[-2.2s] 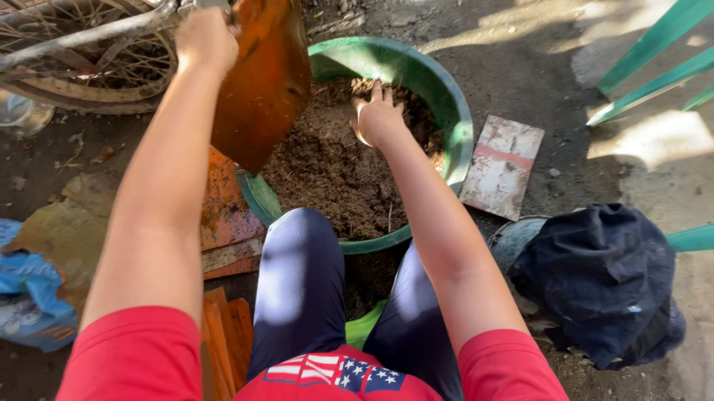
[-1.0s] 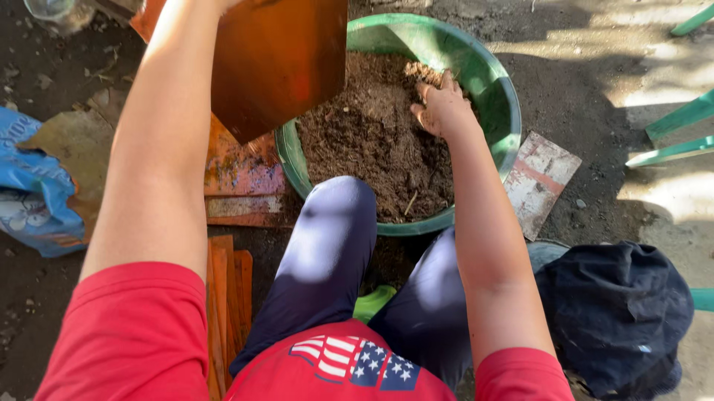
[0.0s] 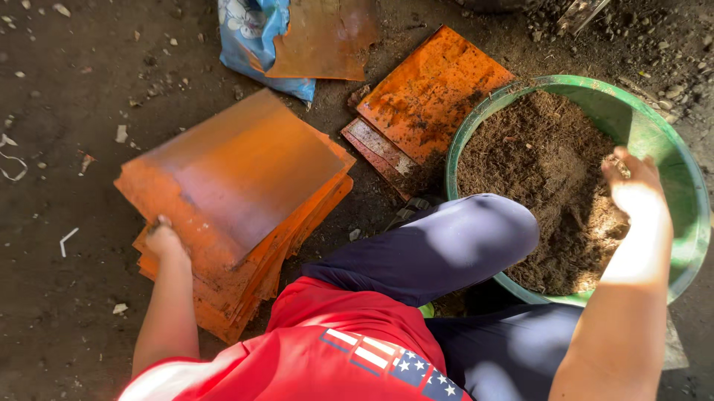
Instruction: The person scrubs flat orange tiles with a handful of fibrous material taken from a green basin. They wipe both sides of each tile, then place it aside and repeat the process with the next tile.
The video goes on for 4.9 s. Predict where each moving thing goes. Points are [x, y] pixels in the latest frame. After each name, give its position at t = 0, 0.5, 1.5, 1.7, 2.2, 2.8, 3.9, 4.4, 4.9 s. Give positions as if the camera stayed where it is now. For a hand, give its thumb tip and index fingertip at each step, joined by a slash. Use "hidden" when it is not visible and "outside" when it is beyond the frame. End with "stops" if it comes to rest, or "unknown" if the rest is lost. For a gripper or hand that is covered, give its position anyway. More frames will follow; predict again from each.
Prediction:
flat orange tile: [232, 176] [259, 171] stops
flat orange tile with wet dirt: [433, 94] [433, 94] [440, 94] [432, 83] [417, 9] [549, 41] [519, 147] [521, 156] [523, 155]
handful of brown fibrous material: hidden hidden hidden hidden hidden hidden [440, 215] [483, 248] [479, 159]
left hand: [160, 210]/[167, 217] [337, 150]/[336, 140] [409, 152]/[406, 160] [399, 128]/[385, 139] outside [477, 13]/outside [430, 138]/[424, 129] [436, 145]/[434, 135] [454, 126]/[450, 123]
right hand: [607, 166]/[620, 153] [614, 203]/[625, 193] [594, 228]/[602, 217] [598, 221]/[606, 213] [627, 200]/[633, 201] [613, 265]/[625, 251] [441, 229]/[443, 203] [485, 254]/[493, 237] [457, 162]/[503, 159]

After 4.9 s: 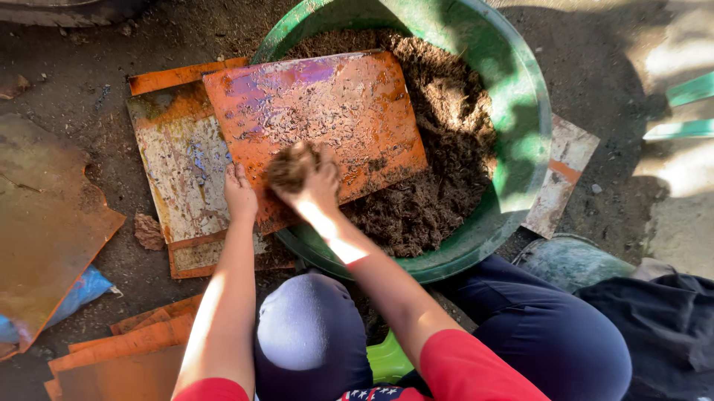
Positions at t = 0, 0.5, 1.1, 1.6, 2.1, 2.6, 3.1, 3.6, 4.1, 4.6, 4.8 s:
flat orange tile with wet dirt: [316, 131] [318, 146] [320, 137] [320, 145] [317, 140] [317, 151] [323, 146] [325, 152] [333, 141] [327, 139] [321, 142]
handful of brown fibrous material: [290, 169] [387, 141] [261, 148] [397, 109] [349, 161] [358, 70] [257, 114] [339, 75] [248, 99] [395, 136] [326, 105]
left hand: [237, 158]/[234, 153] [243, 184]/[243, 184] [247, 177]/[245, 174] [252, 186]/[245, 182] [247, 178]/[244, 176] [246, 188]/[239, 184] [247, 183]/[239, 180] [256, 187]/[250, 184] [261, 178]/[256, 178] [259, 173]/[256, 174] [252, 172]/[248, 171]
right hand: [276, 193]/[307, 146] [374, 156]/[382, 138] [261, 163]/[248, 135] [383, 99]/[419, 101] [339, 177]/[354, 151] [336, 71]/[354, 51] [244, 139]/[239, 112] [322, 85]/[331, 60] [241, 106]/[218, 93] [390, 142]/[387, 131] [315, 100]/[313, 95]

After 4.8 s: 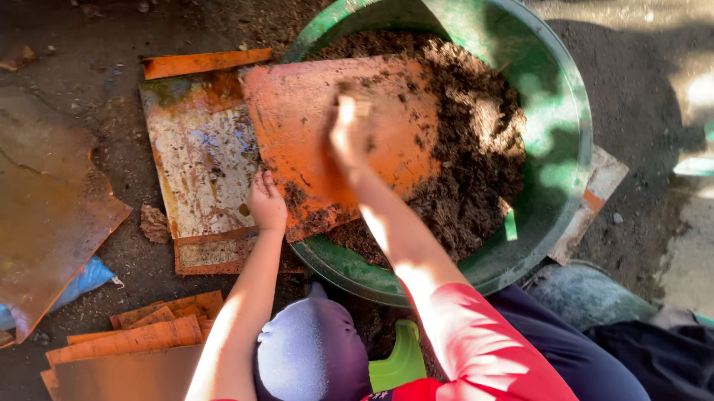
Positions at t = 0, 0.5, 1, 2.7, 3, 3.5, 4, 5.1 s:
flat orange tile with wet dirt: [340, 143] [336, 140] [339, 140] [325, 159] [336, 153] [323, 147] stops
handful of brown fibrous material: [351, 106] [448, 160] [348, 167] [420, 52] [442, 98] [453, 155] [468, 155] [307, 138]
left hand: [267, 169]/[262, 166] [262, 176]/[254, 171] [263, 171]/[257, 167] [258, 189]/[248, 179] [261, 185]/[251, 177] [253, 175]/[240, 166] [250, 178]/[237, 177] [249, 180]/[244, 173]
right hand: [340, 100]/[338, 93] [433, 148]/[421, 147] [331, 176]/[324, 162] [399, 52]/[398, 34] [435, 99]/[436, 75] [442, 161]/[450, 135] [454, 167]/[464, 143] [313, 146]/[303, 121]

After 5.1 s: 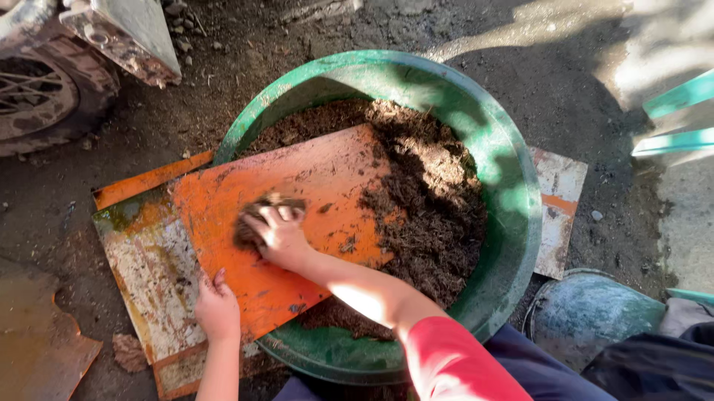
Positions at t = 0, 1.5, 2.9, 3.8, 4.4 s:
flat orange tile with wet dirt: [284, 225] [288, 221] [314, 214] stops
handful of brown fibrous material: [266, 221] [382, 197] [238, 222] [270, 162] [267, 174]
left hand: [217, 277]/[212, 271] [217, 277]/[205, 266] [238, 265]/[230, 262] [240, 279]/[228, 263] [224, 271]/[232, 263]
right hand: [274, 226]/[257, 206] [366, 197]/[363, 187] [234, 218]/[205, 211] [257, 159]/[248, 146] [265, 176]/[254, 162]

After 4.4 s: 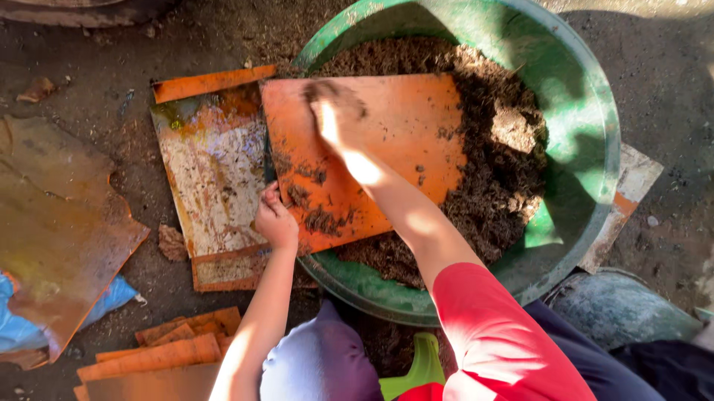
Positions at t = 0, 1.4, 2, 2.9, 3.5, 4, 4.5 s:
flat orange tile with wet dirt: [363, 156] [355, 144] [342, 148] [315, 161] [323, 167] [330, 122] [327, 130]
handful of brown fibrous material: [327, 101] [364, 215] [450, 166] [386, 193] [462, 176] hidden hidden
left hand: [269, 191]/[275, 185] [279, 185]/[271, 174] [274, 177]/[258, 176] [222, 196]/[207, 185] [225, 189]/[214, 184] [237, 93]/[223, 99] unknown
right hand: [325, 104]/[316, 86] [347, 223]/[348, 212] [439, 169]/[445, 153] [371, 199]/[380, 180] [456, 170]/[460, 161] [429, 232]/[449, 194] [413, 231]/[439, 187]

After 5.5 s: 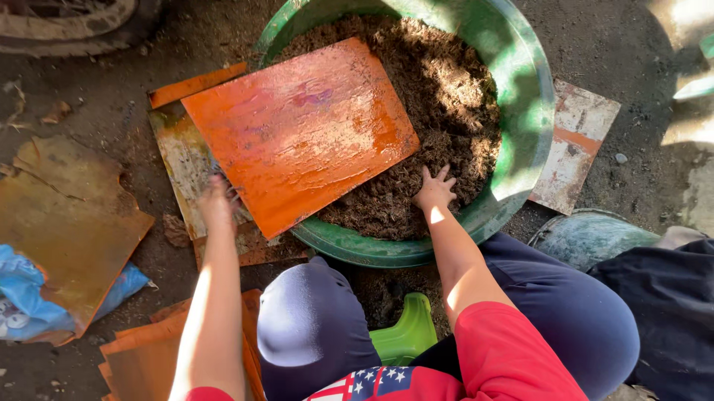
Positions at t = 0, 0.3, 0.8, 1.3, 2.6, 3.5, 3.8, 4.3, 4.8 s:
flat orange tile with wet dirt: [301, 131] [304, 133] [320, 140] [321, 149] [323, 143] [329, 150] [321, 156] stops
handful of brown fibrous material: hidden [431, 168] [301, 177] [410, 106] [416, 156] [286, 109] [337, 72] [438, 145] [404, 105]
left hand: [214, 174]/[219, 174] [233, 171]/[228, 171] [248, 171]/[246, 171] [256, 184]/[261, 193] [254, 176]/[249, 175] [262, 184]/[257, 181] [256, 189]/[248, 185] [257, 186]/[249, 181] [262, 188]/[254, 184]
right hand: [416, 200]/[424, 165] [426, 178]/[430, 155] [291, 191]/[287, 166] [398, 107]/[413, 92] [395, 159]/[402, 153] [278, 113]/[281, 102] [324, 79]/[319, 73] [424, 146]/[432, 135] [390, 112]/[392, 99]

